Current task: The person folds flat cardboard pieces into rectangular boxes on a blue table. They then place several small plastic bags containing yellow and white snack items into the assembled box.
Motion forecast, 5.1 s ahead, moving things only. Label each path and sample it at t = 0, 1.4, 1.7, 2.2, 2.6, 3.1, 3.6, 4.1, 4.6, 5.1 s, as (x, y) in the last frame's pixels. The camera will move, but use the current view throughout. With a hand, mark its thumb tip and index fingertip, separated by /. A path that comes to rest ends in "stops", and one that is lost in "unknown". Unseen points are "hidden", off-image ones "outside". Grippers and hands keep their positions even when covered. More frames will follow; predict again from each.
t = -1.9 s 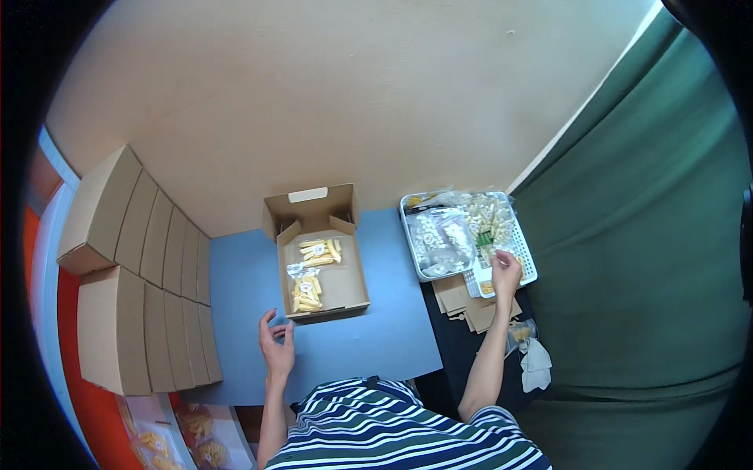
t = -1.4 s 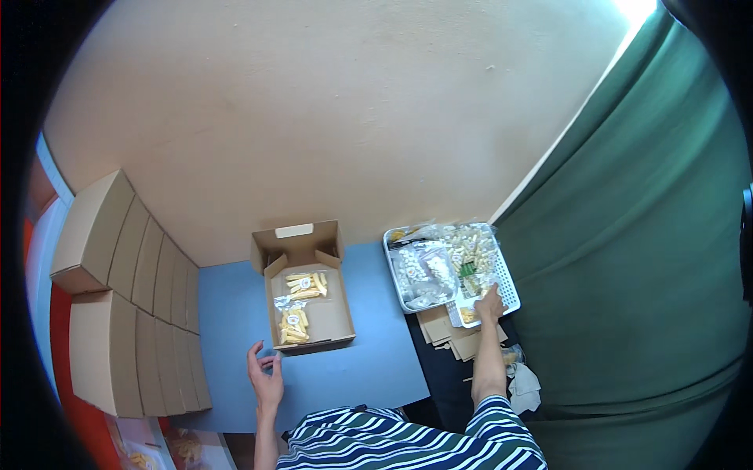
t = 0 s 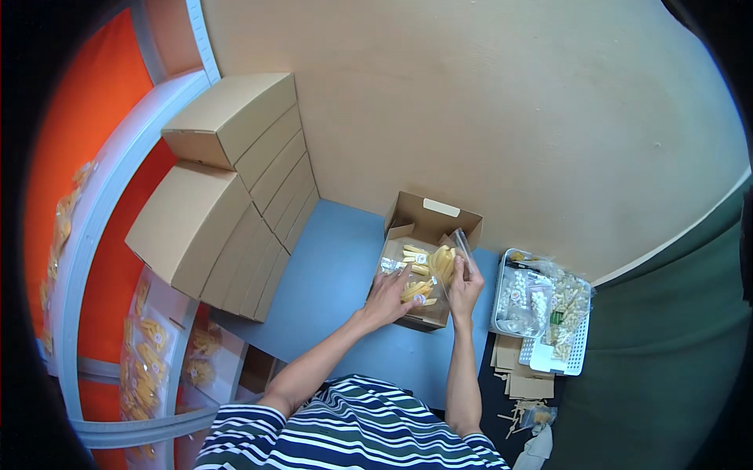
bag of yellow snack sticks: (414, 257) (414, 257) (414, 257) (422, 258) (411, 263) (406, 278) (407, 289) (407, 297) (414, 294) (399, 298)
bag of yellow snack sticks: (392, 274) (396, 277) (404, 283) (413, 297) (414, 302) (411, 306) (416, 307) (418, 312) stops
bag of yellow snack sticks: (419, 291) (417, 307) (417, 307) (417, 307) (417, 307) (417, 307) (425, 310) stops
bag of yellow snack sticks: (444, 262) (429, 301) (428, 303) (438, 310) (438, 310) (438, 310) (438, 309) (437, 315) (437, 304) (438, 304)
left hand: (417, 302)/(410, 269) (414, 296)/(396, 276) (417, 285)/(393, 264) (423, 293)/(407, 276) (411, 293)/(411, 286) (399, 276)/(399, 265) (405, 288)/(394, 271) (406, 298)/(396, 284) (407, 302)/(406, 287) (394, 294)/(400, 291)
right hand: (459, 258)/(456, 250) (433, 290)/(433, 284) (438, 294)/(440, 288) (435, 261)/(436, 251) (421, 267)/(413, 247) (422, 265)/(410, 258) (447, 305)/(443, 292) (441, 307)/(441, 299) (418, 315)/(438, 286) (424, 318)/(440, 285)

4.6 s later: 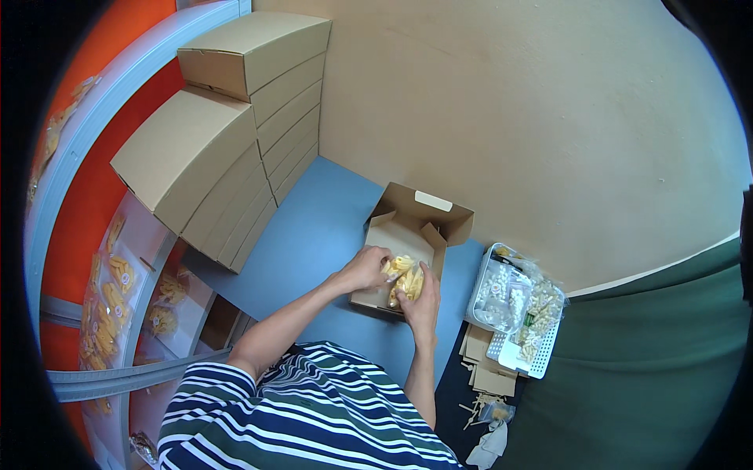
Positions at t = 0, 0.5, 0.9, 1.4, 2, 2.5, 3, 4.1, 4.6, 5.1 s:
open cardboard box: (404, 255) (404, 255) (404, 255) (404, 255) (404, 255) (404, 255) (420, 264) (461, 258) (378, 262) (394, 276)
bag of yellow snack sticks: (397, 268) (382, 270) (389, 275) (389, 281) (384, 281) (384, 279) (380, 282) (381, 288) (381, 290) (391, 293)
bag of yellow snack sticks: (411, 284) (410, 286) (407, 285) (407, 291) (410, 294) (410, 288) (410, 290) (416, 303) stops
bag of yellow snack sticks: (418, 282) (419, 282) (416, 282) (416, 286) (418, 292) (421, 289) (420, 290) (427, 304) stops
bag of white snack sticks: hidden hidden hidden hidden hidden hidden hidden (531, 329) (533, 336) (437, 277)
left hand: (388, 275)/(389, 260) (378, 265)/(384, 262) (389, 279)/(384, 247) (403, 284)/(382, 264) (397, 292)/(375, 267) (398, 287)/(377, 266) (387, 291)/(361, 258) (380, 290)/(379, 283) (369, 284)/(374, 270) (378, 306)/(385, 299)
right hand: (397, 290)/(422, 264) (402, 294)/(424, 263) (401, 294)/(423, 263) (415, 286)/(432, 266) (422, 295)/(427, 280) (404, 303)/(403, 285) (402, 307)/(408, 289) (522, 344)/(545, 342) (533, 348)/(544, 354) (440, 295)/(462, 274)

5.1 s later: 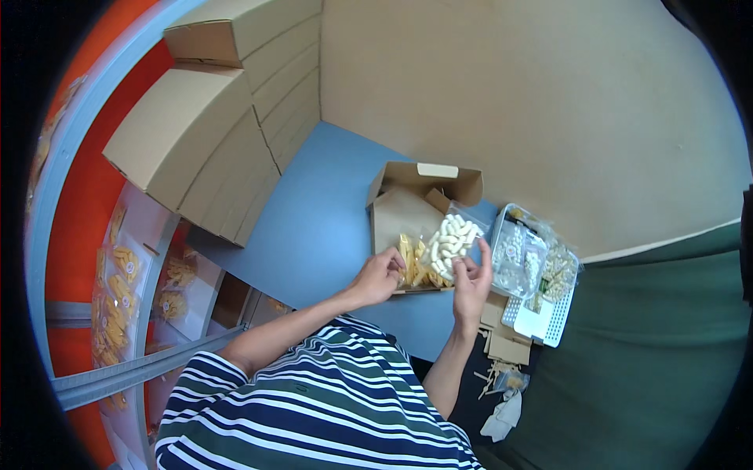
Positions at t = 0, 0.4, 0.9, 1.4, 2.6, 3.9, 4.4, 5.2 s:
open cardboard box: (416, 231) (418, 230) (419, 232) (413, 235) (411, 234) (408, 242) (405, 264) (401, 259)
bag of yellow snack sticks: (406, 257) (383, 278) (354, 304) stops
bag of yellow snack sticks: (446, 278) (446, 278) (436, 258) (437, 261) (445, 268) (410, 325) stops
bag of white snack sticks: (453, 241) (398, 225) (383, 247) (387, 263) (385, 253) (351, 292) stops
left hand: (392, 272)/(399, 265) (401, 281)/(408, 275) (388, 247)/(378, 219) (388, 269)/(385, 237) (420, 252)/(417, 232) (366, 255)/(357, 245) (357, 294)/(348, 268) (412, 308)/(416, 287)
right hand: (456, 259)/(478, 237) (405, 231)/(413, 227) (415, 253)/(421, 249) (440, 266)/(446, 250) (449, 277)/(454, 267) (433, 307)/(433, 301) (419, 317)/(442, 305) (458, 311)/(461, 305)

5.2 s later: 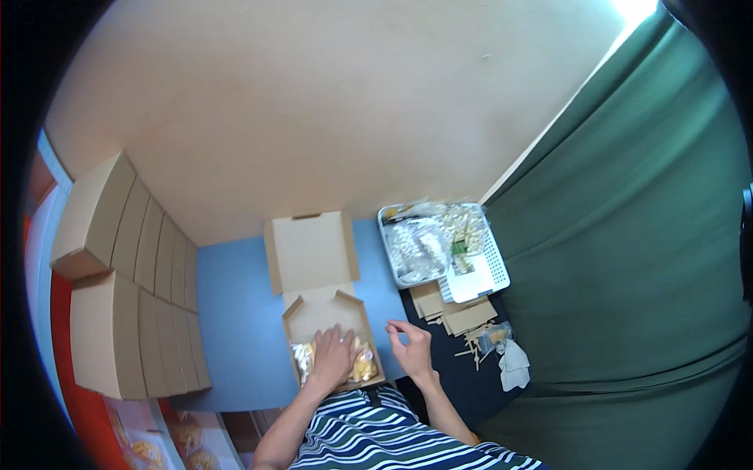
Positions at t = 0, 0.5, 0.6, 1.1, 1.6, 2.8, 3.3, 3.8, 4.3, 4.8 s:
bag of round white snacks: (431, 243) (431, 243) (431, 243) (428, 245) (438, 246) (304, 331) (323, 324) (331, 322) (331, 322) hidden
bag of round white snacks: hidden hidden hidden (420, 273) (420, 273) (420, 273) (420, 273) (423, 265) (405, 269) (300, 334)
left hand: (358, 348)/(350, 330) (349, 346)/(333, 340) (350, 348)/(333, 342) (325, 338)/(310, 330) (293, 358)/(286, 353) (289, 341)/(276, 325) (285, 343)/(276, 326) (289, 344)/(275, 329) (279, 347)/(267, 336) (285, 343)/(273, 330)
right hand: (391, 328)/(390, 322) (456, 282)/(456, 280) (450, 275)/(451, 272) (436, 258)/(444, 253) (456, 252)/(456, 252) (322, 332)/(313, 327) (343, 316)/(338, 313) (420, 285)/(419, 272) (411, 267)/(413, 236) (302, 314)/(291, 299)

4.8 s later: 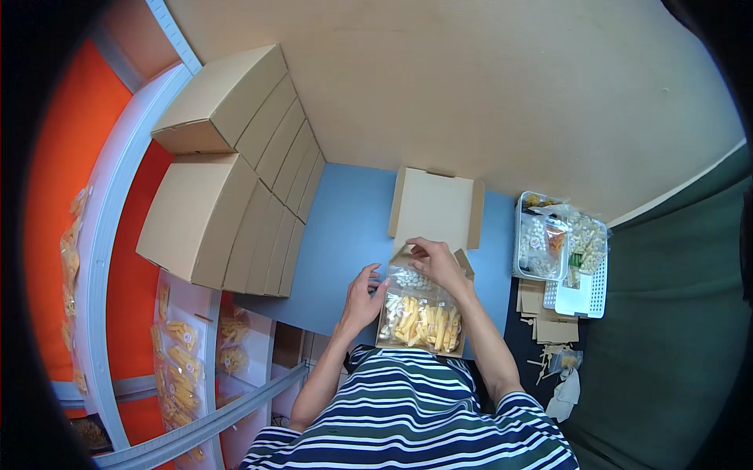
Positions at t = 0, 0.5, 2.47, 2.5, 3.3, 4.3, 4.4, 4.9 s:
bag of round white snacks: (407, 280) (424, 282) (423, 282) (423, 282) (433, 290) (438, 282) (441, 282) (422, 283)
left hand: (387, 283)/(378, 266) (413, 274)/(415, 262) (409, 264)/(416, 265) (408, 264)/(415, 266) (433, 281)/(436, 275) (438, 283)/(433, 263) (440, 277)/(432, 261) (407, 240)/(408, 237)
right hand: (415, 261)/(411, 243) (430, 268)/(424, 261) (454, 284)/(446, 263) (454, 284)/(445, 263) (455, 281)/(445, 266) (514, 277)/(514, 264) (523, 271)/(523, 259) (566, 202)/(569, 197)

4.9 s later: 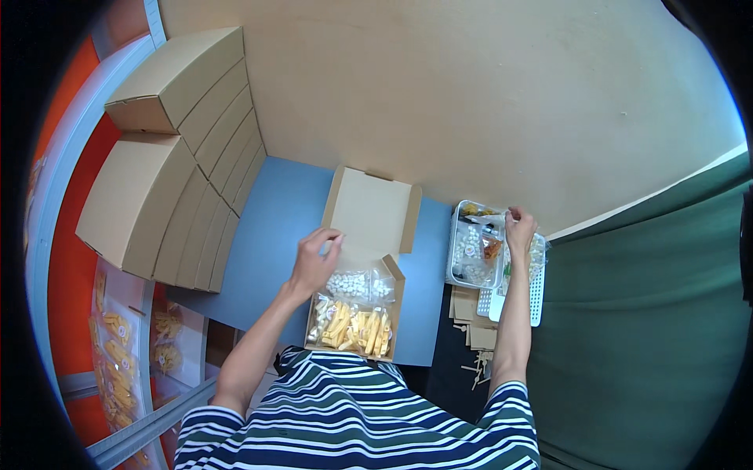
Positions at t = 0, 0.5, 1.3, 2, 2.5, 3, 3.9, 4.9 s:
bag of round yellow chips: (492, 217) (502, 212) (357, 344) (354, 286) (354, 287) (357, 289) (359, 293) (353, 287)
left hand: (340, 241)/(340, 237) (276, 270)/(277, 270) (342, 338)/(338, 319) (332, 272)/(327, 258) (335, 260)/(334, 249) (342, 269)/(346, 265) (354, 285)/(358, 264) (329, 290)/(328, 274)
right hand: (506, 213)/(509, 208) (519, 207)/(519, 203) (381, 330)/(386, 316) (376, 285)/(372, 273) (377, 276)/(388, 252) (378, 279)/(378, 271) (381, 280)/(377, 270) (385, 276)/(382, 267)

